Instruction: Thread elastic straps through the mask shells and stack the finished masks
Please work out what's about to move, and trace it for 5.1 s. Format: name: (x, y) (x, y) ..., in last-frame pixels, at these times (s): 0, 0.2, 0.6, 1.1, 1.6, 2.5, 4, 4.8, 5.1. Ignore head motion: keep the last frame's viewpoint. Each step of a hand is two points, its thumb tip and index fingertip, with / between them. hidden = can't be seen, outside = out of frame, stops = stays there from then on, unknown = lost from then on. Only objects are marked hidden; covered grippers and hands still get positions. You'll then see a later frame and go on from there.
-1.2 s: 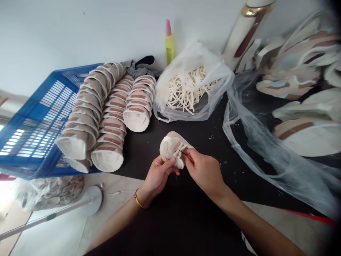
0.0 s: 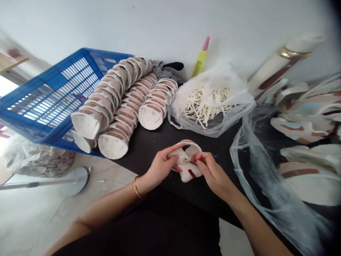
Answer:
white and tan fabric mask shell: (186, 161) (186, 159) (186, 158) (185, 158) (184, 161) (186, 166) (189, 163) (193, 159) (193, 157)
red-handled hook tool: (196, 159) (193, 158) (192, 158) (190, 159) (188, 160) (191, 166) (190, 168) (208, 150) (220, 159)
left hand: (182, 156)/(185, 144) (181, 156)/(183, 141) (183, 158)/(183, 139) (186, 163)/(180, 143) (185, 162)/(181, 146) (184, 166)/(181, 151) (184, 156)/(186, 152) (188, 167)/(190, 160) (194, 164)/(190, 155)
right hand: (197, 162)/(194, 162) (196, 158)/(194, 161) (192, 158)/(191, 159) (190, 158)/(185, 155) (190, 161)/(183, 156) (193, 170)/(189, 164) (198, 170)/(192, 162) (207, 154)/(206, 150) (213, 163)/(210, 155)

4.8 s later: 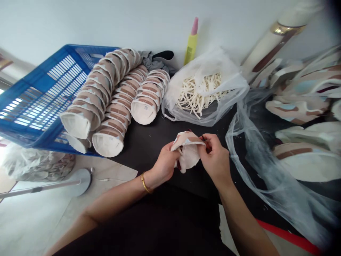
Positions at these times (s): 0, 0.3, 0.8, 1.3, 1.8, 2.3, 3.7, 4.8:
white and tan fabric mask shell: (188, 149) (187, 147) (190, 147) (188, 151) (190, 151) (190, 150) (193, 159) (169, 158)
red-handled hook tool: (202, 139) (213, 146) (193, 153) (194, 153) (195, 152) (196, 152) hidden (190, 156)
left hand: (183, 157)/(184, 150) (188, 154)/(185, 146) (191, 154)/(186, 149) (191, 152)/(188, 152) (194, 153)/(190, 151) (193, 151)/(189, 150) (180, 155)/(180, 150) (166, 169)/(171, 155)
right hand: (201, 143)/(200, 138) (206, 151)/(204, 143) (199, 158)/(195, 150) (199, 158)/(193, 150) (199, 160)/(193, 150) (201, 157)/(194, 148) (203, 166)/(198, 167) (181, 167)/(175, 156)

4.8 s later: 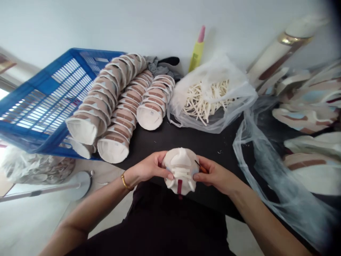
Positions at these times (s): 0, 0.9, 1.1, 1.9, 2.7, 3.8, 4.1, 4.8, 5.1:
white and tan fabric mask shell: (181, 169) (149, 125) (152, 123) (149, 124) stops
white and tan fabric mask shell: (314, 172) (314, 172) (314, 172) (314, 172) (277, 173) (185, 161) (185, 163) stops
red-handled hook tool: (201, 167) hidden hidden (284, 155) outside (223, 121) (215, 122) (199, 166) (197, 169)
cream elastic strap: hidden hidden hidden hidden hidden hidden (205, 122) (202, 153) (202, 155)
left hand: (178, 181)/(182, 165) (144, 130)/(147, 124) (147, 131)/(150, 122) (149, 131)/(150, 125) (266, 224)/(292, 212) (183, 153)/(181, 160) (182, 156)/(182, 162) (186, 167)/(182, 168) (184, 168)/(183, 167)
right hand: (193, 178)/(185, 165) (159, 127)/(151, 123) (161, 126)/(152, 121) (290, 162)/(269, 149) (324, 176)/(324, 165) (219, 123)/(213, 121) (210, 122)/(208, 123) (191, 166)/(190, 170) (192, 168)/(192, 173)

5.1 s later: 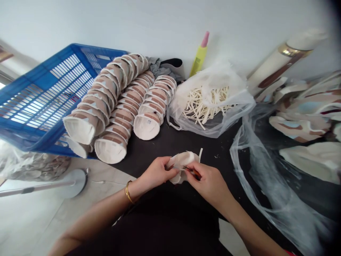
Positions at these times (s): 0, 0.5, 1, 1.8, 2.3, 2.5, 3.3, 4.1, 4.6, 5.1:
white and tan fabric mask shell: (182, 166) (180, 162) (180, 162) (188, 161) (190, 173) (187, 173) (188, 169) (180, 157) (182, 157) (178, 163)
red-handled hook tool: (192, 172) (190, 170) (183, 170) (192, 163) (198, 157) (195, 167) (206, 156) (187, 167) (189, 169) (186, 173)
cream elastic strap: (198, 159) (198, 160) (197, 160) (205, 158) (205, 165) (205, 168) (205, 180) (188, 148) (188, 153) (185, 158)
left hand: (180, 171)/(179, 169) (177, 166)/(176, 166) (177, 167)/(174, 170) (178, 170)/(186, 165) (178, 178)/(187, 177) (178, 179)/(186, 177) (179, 175)/(184, 176) (178, 158)/(174, 159) (180, 160)/(178, 158) (178, 163)/(176, 153)
right hand: (187, 172)/(187, 176) (194, 174)/(187, 172) (187, 173)/(183, 178) (185, 174)/(183, 180) (194, 159)/(188, 156) (188, 170)/(186, 173) (200, 153)/(199, 155) (189, 169)/(182, 163) (187, 167)/(182, 165) (180, 174)/(177, 169)

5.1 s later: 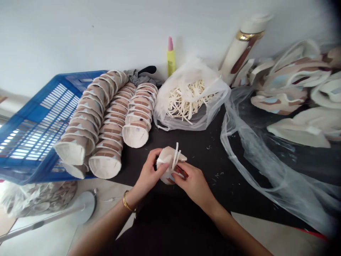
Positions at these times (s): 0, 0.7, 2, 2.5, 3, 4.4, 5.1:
white and tan fabric mask shell: (170, 164) (179, 172) (172, 169) (170, 167) (168, 165) (171, 165) (184, 172)
red-handled hook tool: (181, 171) (196, 174) (185, 179) (181, 178) (174, 171) (179, 162) (186, 144)
cream elastic strap: (176, 157) (188, 156) (179, 186) (172, 174) (174, 181) (177, 170) (180, 163)
left hand: (168, 163)/(167, 154) (181, 173)/(177, 170) (172, 176)/(172, 175) (170, 170)/(170, 165) (168, 169)/(168, 161) (171, 176)/(182, 174) (180, 171)/(179, 167)
right hand: (175, 174)/(171, 169) (182, 171)/(185, 180) (173, 175)/(175, 187) (174, 177)/(175, 179) (177, 175)/(176, 179) (179, 166)/(176, 169) (187, 145)/(184, 146)

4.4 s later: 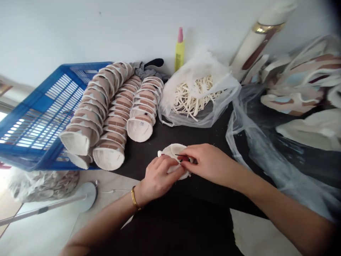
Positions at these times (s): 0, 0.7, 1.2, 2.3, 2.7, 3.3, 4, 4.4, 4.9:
white and tan fabric mask shell: (175, 159) (187, 167) (182, 166) (177, 163) (178, 160) (174, 156) (181, 170) (179, 167) (179, 169)
red-handled hook tool: (184, 157) (192, 139) (195, 170) (185, 167) (185, 167) (186, 169) (195, 168) (192, 163) (192, 173)
cream elastic strap: (181, 164) (184, 158) (184, 173) (182, 171) (182, 169) (177, 161) (186, 176) (183, 174) (183, 173)
left hand: (175, 170)/(186, 169) (184, 166)/(183, 162) (185, 165)/(183, 159) (182, 162)/(179, 155) (178, 164)/(179, 162) (176, 157)/(175, 157) (186, 168)/(184, 164) (182, 165)/(180, 164) (180, 166)/(178, 166)
right hand: (183, 160)/(180, 163) (192, 140)/(189, 142) (186, 167)/(184, 169) (189, 171)/(184, 174) (190, 171)/(185, 175) (193, 170)/(188, 175) (190, 168)/(192, 174) (193, 164)/(191, 164) (188, 171)/(185, 175)

